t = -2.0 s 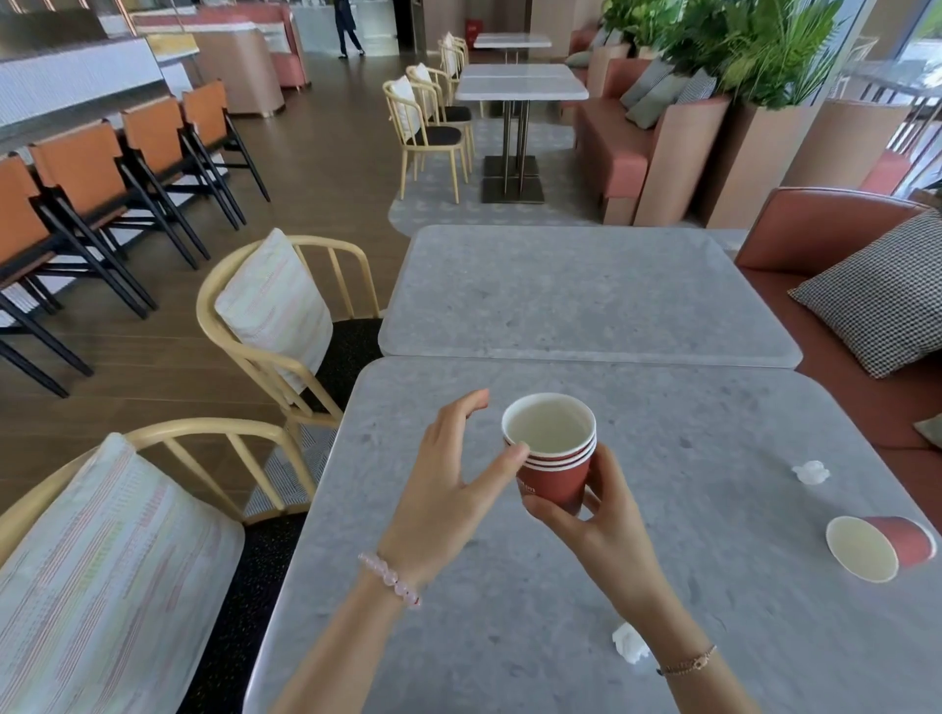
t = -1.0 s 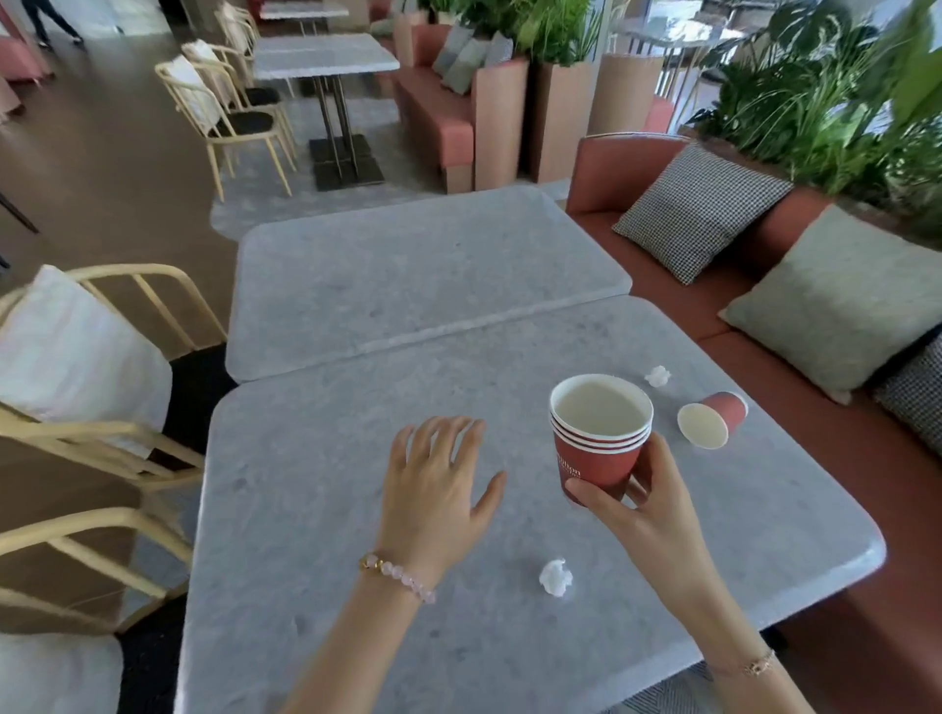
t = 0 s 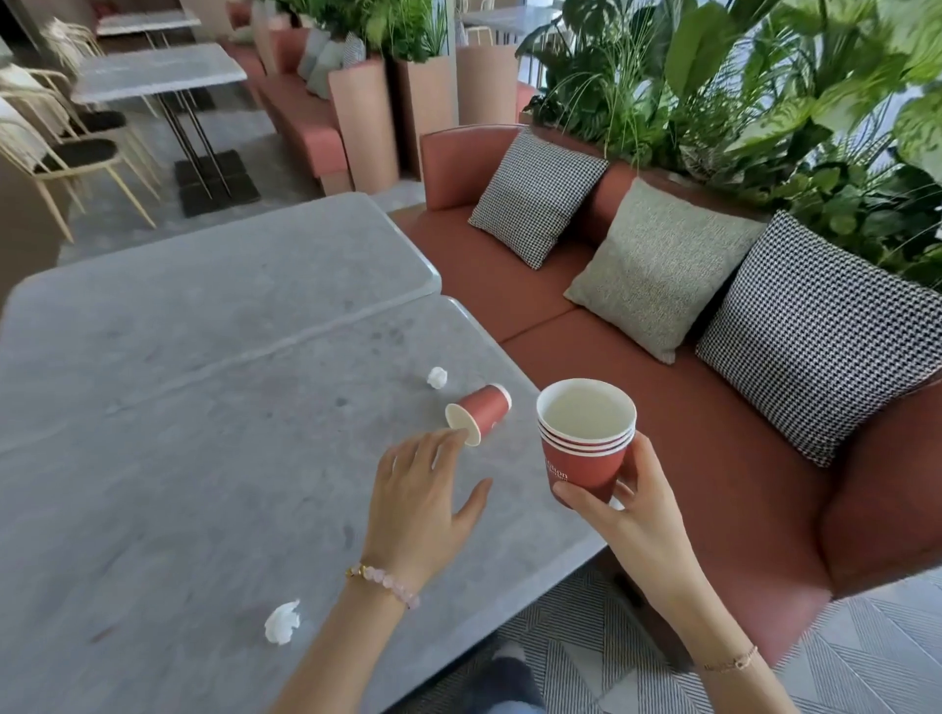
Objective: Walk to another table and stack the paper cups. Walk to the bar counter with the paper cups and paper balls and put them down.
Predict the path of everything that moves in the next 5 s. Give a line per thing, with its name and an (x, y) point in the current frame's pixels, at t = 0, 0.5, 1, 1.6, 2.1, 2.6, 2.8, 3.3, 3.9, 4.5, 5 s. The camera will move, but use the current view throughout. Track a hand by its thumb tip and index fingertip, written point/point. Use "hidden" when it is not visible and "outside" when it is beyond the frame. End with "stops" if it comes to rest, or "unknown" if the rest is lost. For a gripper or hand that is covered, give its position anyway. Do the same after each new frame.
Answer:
stack of red paper cups: (584, 440) (560, 342) (523, 338) (518, 343) (521, 346) (518, 361) (504, 367) (504, 362) (500, 340) (500, 317) (509, 304)
single red paper cup: (478, 414) (478, 414) (478, 414) (482, 413) (449, 381) (453, 331) (458, 303) (485, 306) (484, 324) (486, 302) (496, 290)
left hand: (482, 476)/(460, 444) (486, 409)/(466, 393) (482, 420)/(443, 409) (487, 439)/(444, 406) (476, 384)/(432, 360) (476, 329)/(415, 307) (480, 301)/(416, 280) (510, 306)/(447, 284) (490, 315)/(449, 303) (464, 342)/(429, 336) (477, 373)/(445, 366)
right hand: (551, 493)/(590, 423) (546, 382)/(561, 332) (523, 373)/(519, 331) (523, 376)/(515, 336) (527, 377)/(519, 338) (526, 395)/(517, 354) (515, 399)/(499, 355) (504, 387)/(486, 340) (508, 373)/(493, 326) (512, 354)/(497, 311) (518, 342)/(505, 297)

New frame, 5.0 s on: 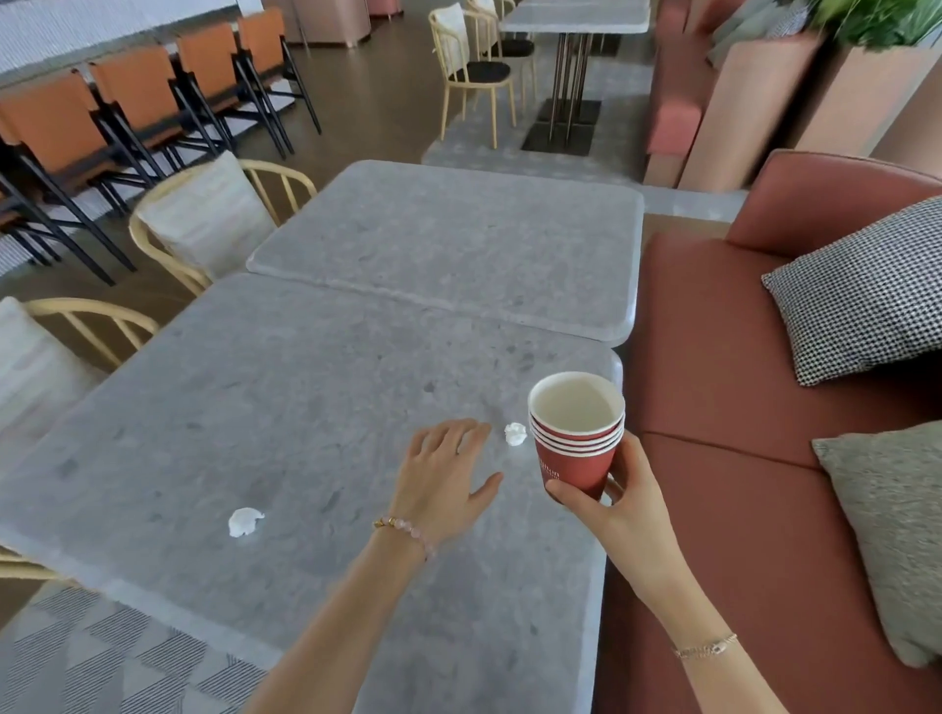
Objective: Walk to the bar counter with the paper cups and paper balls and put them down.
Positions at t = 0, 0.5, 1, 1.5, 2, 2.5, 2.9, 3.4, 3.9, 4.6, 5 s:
stack of red paper cups: (575, 437) (586, 414) (590, 414) (576, 417) (458, 454) (272, 477) (227, 489) (248, 479) (253, 477) (257, 462) (241, 410)
single red paper cup: (575, 409) (589, 391) (593, 393) (577, 392) (454, 424) (274, 450) (238, 463) (261, 454) (264, 453) (268, 437) (247, 379)
crumpled white paper ball: (515, 433) (515, 433) (516, 449) (479, 428) (361, 475) (214, 524) (214, 547) (236, 554) (246, 554) (240, 501) (169, 424)
crumpled white paper ball: (244, 521) (244, 521) (244, 521) (244, 521) (244, 521) (244, 521) (244, 521) (244, 521) (253, 519) (238, 491) (169, 414)
left hand: (498, 475)/(484, 438) (512, 452)/(520, 414) (512, 448)/(522, 438) (479, 438)/(484, 417) (372, 485)/(364, 469) (218, 530)/(216, 515) (218, 561)/(219, 536) (232, 555)/(231, 516) (247, 568)/(260, 502) (234, 508)/(245, 478) (169, 437)/(171, 404)
right hand: (545, 489)/(580, 425) (552, 457)/(592, 408) (558, 453)/(597, 408) (543, 464)/(581, 407) (434, 513)/(460, 442) (245, 538)/(278, 473) (189, 542)/(239, 481) (209, 528)/(262, 473) (216, 525)/(265, 470) (222, 508)/(273, 452) (206, 456)/(257, 401)

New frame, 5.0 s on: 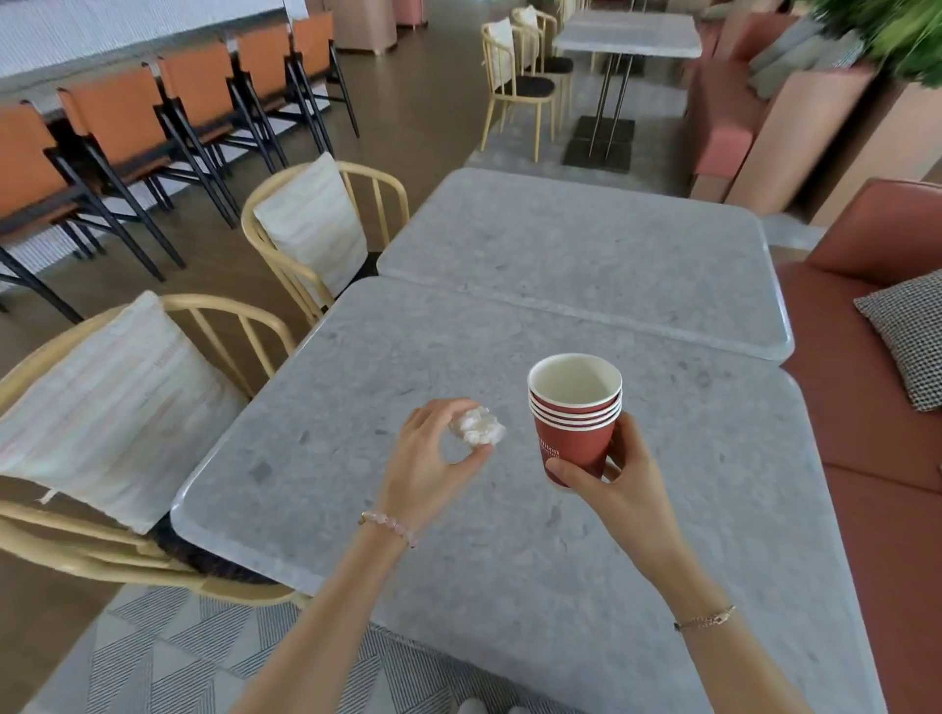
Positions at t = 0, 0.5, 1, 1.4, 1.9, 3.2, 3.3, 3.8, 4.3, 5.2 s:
stack of red paper cups: (574, 420) (550, 384) (478, 382) (313, 461) outside outside outside outside outside outside
single red paper cup: (574, 387) (549, 349) (472, 345) (290, 423) outside outside outside outside outside outside
crumpled white paper ball: (484, 431) (448, 395) (357, 411) (156, 574) outside outside outside outside outside outside
crumpled white paper ball: (473, 421) (434, 386) (340, 403) (132, 573) outside outside outside outside outside outside
left hand: (489, 445)/(479, 411) (457, 410)/(440, 372) (378, 420)/(348, 385) (189, 581)/(126, 540) outside outside outside outside outside outside
right hand: (548, 466)/(580, 411) (520, 437)/(554, 374) (458, 447)/(477, 374) (306, 540)/(313, 438) outside outside outside outside outside outside

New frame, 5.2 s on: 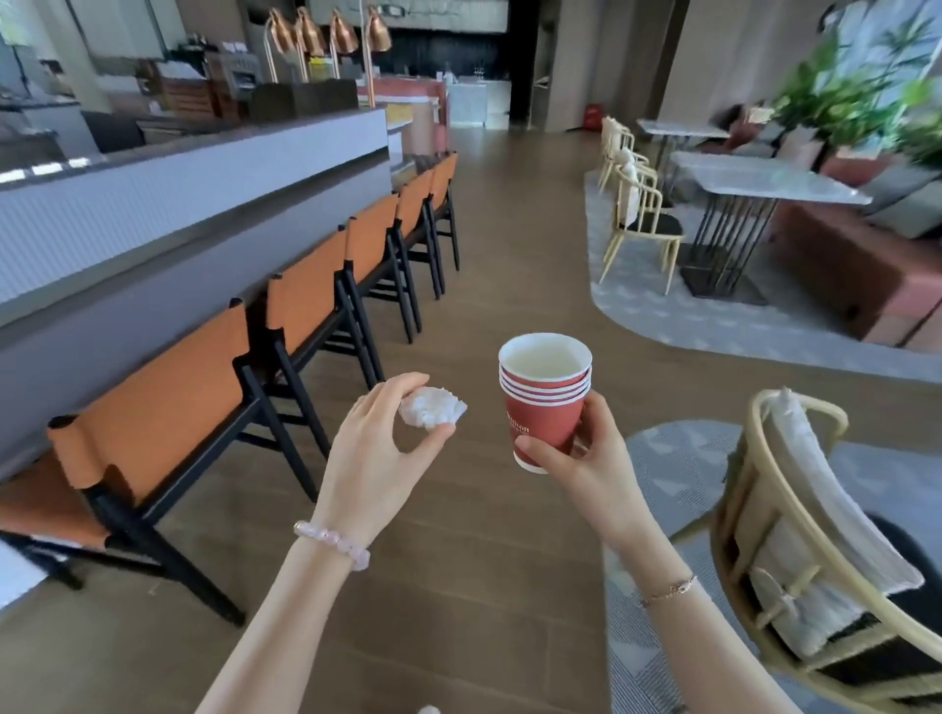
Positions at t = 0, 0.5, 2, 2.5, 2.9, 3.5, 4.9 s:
stack of red paper cups: (543, 402) (520, 275) (593, 158) (608, 145) (608, 136) (588, 115) (541, 105)
single red paper cup: (545, 364) (524, 251) (596, 149) (610, 137) (610, 129) (589, 109) (541, 100)
crumpled white paper ball: (440, 411) (453, 272) (563, 154) (583, 142) (586, 136) (570, 117) (527, 105)
crumpled white paper ball: (424, 405) (444, 267) (559, 153) (580, 140) (582, 135) (567, 116) (525, 105)
left hand: (450, 424)/(435, 379) (457, 278)/(451, 252) (565, 157)/(562, 147) (585, 144)/(582, 136) (587, 138)/(584, 131) (571, 119)/(569, 113) (529, 106)/(525, 102)
right hand: (517, 445)/(548, 392) (497, 298)/(525, 269) (582, 168)/(593, 159) (598, 153)/(608, 145) (601, 143)/(609, 136) (582, 122)/(589, 114) (538, 110)/(541, 106)

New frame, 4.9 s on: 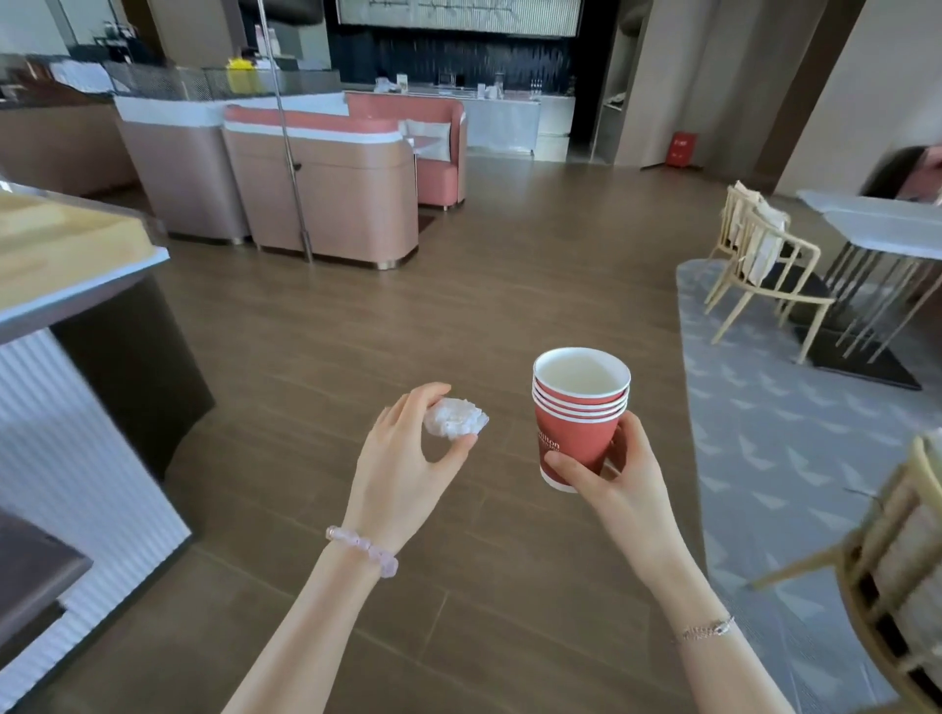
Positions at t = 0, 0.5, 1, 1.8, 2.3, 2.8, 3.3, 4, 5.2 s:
stack of red paper cups: (578, 418) (493, 270) (452, 202) (360, 155) (306, 140) (264, 135) (213, 120) (165, 112) (86, 102)
single red paper cup: (581, 378) (494, 250) (450, 187) (358, 144) (303, 130) (261, 126) (209, 112) (160, 105) (81, 96)
crumpled white paper ball: (464, 421) (433, 273) (412, 205) (329, 157) (278, 141) (237, 137) (190, 120) (145, 114) (66, 102)
crumpled white paper ball: (447, 415) (423, 270) (405, 203) (324, 156) (273, 140) (232, 136) (185, 120) (141, 113) (62, 102)
left hand: (472, 433)/(453, 388) (439, 277)/(426, 256) (416, 208)/(406, 194) (332, 159)/(322, 149) (281, 143)/(271, 134) (240, 139)/(229, 131) (193, 122)/(182, 114) (149, 115)/(137, 109) (69, 103)/(58, 98)
right hand: (548, 462)/(578, 414) (479, 293)/(495, 266) (443, 216)/(452, 200) (355, 165)/(360, 154) (303, 149)/(306, 138) (263, 143)/(264, 134) (212, 127)/(213, 120) (164, 118)/(164, 112) (84, 107)/(84, 102)

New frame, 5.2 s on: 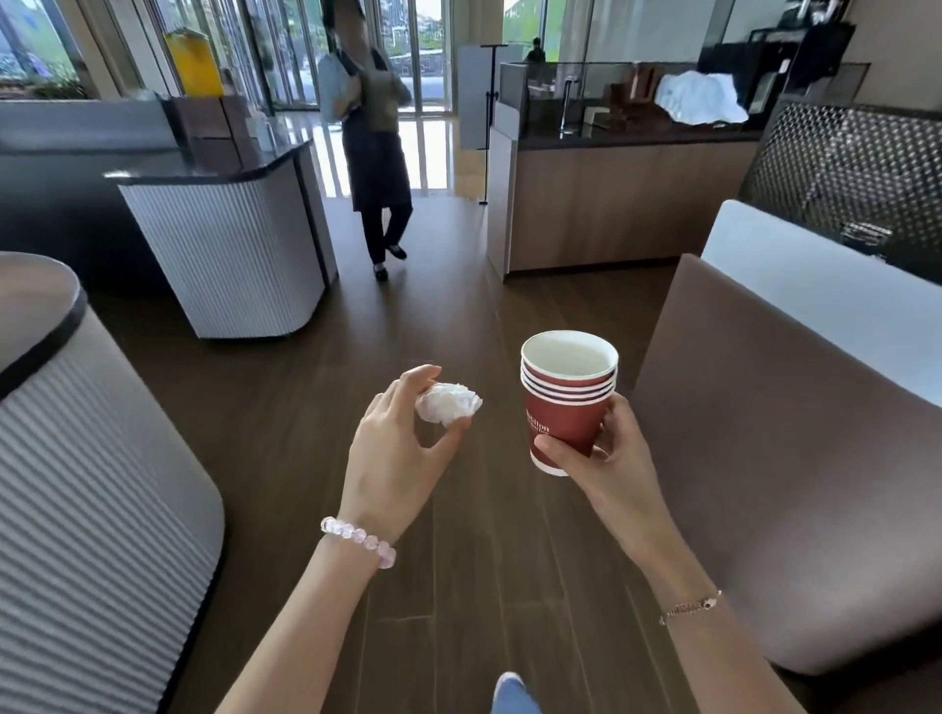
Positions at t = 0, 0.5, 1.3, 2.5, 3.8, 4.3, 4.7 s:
stack of red paper cups: (567, 402) (573, 250) (582, 184) (713, 163) (849, 189) (859, 191) (858, 195)
single red paper cup: (568, 362) (574, 227) (586, 169) (725, 153) (868, 181) (873, 184) (873, 188)
crumpled white paper ball: (456, 405) (507, 247) (539, 176) (690, 150) (856, 190) (874, 226) (873, 252)
crumpled white paper ball: (439, 400) (498, 244) (534, 173) (688, 148) (860, 189) (882, 224) (880, 251)
left hand: (468, 418)/(441, 371) (516, 253)/(498, 229) (542, 180)/(538, 164) (688, 153)/(696, 142) (848, 192)/(876, 184) (865, 227)/(894, 222) (866, 252)/(896, 251)
right hand: (534, 445)/(567, 389) (554, 272)/(575, 246) (565, 196)/(585, 183) (695, 171)/(717, 163) (829, 196)/(854, 190) (847, 200)/(858, 192) (850, 202)/(860, 196)

